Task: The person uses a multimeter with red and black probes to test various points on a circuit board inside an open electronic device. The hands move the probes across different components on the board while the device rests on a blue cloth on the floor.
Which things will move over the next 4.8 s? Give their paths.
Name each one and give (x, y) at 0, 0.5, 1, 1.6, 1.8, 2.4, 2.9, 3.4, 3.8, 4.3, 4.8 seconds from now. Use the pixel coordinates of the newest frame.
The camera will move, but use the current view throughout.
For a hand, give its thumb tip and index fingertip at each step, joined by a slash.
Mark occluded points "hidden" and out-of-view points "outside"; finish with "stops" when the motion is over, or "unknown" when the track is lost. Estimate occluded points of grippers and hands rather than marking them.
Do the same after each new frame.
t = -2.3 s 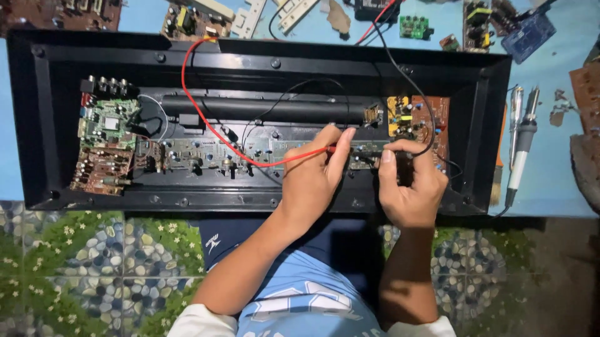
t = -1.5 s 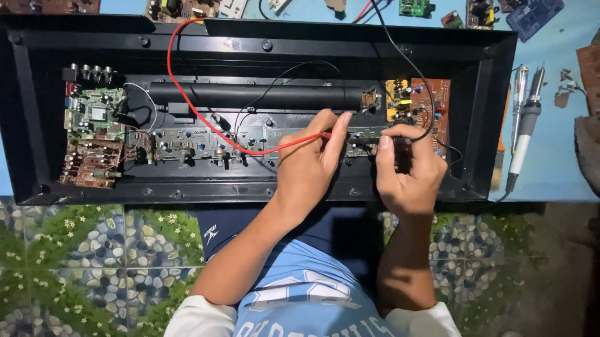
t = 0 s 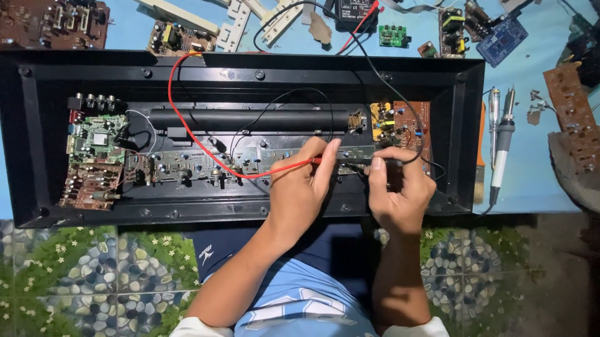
red multimeter probe: (317, 161) (319, 162) (318, 165) (319, 166) (320, 164) (330, 163) (332, 169) stops
left hand: (338, 144)/(331, 163) (339, 148)/(331, 165) (338, 149)/(332, 167) (338, 149)/(332, 168) (341, 147)/(334, 166) (350, 150)/(342, 166) stops
right hand: (377, 156)/(374, 155) (376, 158)/(371, 158) (378, 158)/(373, 157) (381, 159)/(376, 158) (391, 156)/(384, 154) stops

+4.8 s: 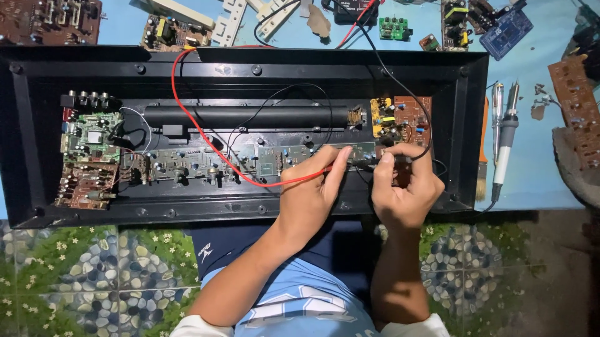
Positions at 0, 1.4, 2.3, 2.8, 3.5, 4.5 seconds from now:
red multimeter probe: (328, 168) (320, 149) (327, 146) (327, 146) (335, 148) (336, 148)
left hand: (349, 150)/(345, 168) (341, 129)/(337, 150) (347, 130)/(340, 149) (347, 130)/(340, 149) (355, 133)/(348, 151) (357, 134)/(348, 151)

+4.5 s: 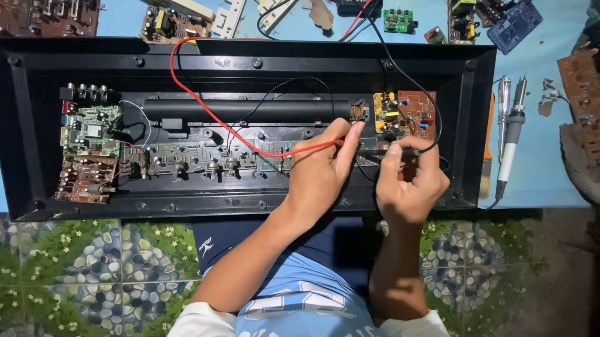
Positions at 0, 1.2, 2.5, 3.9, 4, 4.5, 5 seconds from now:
left hand: (361, 128)/(352, 146) (363, 123)/(355, 138) (362, 123)/(354, 138) (362, 140)/(354, 157) stops

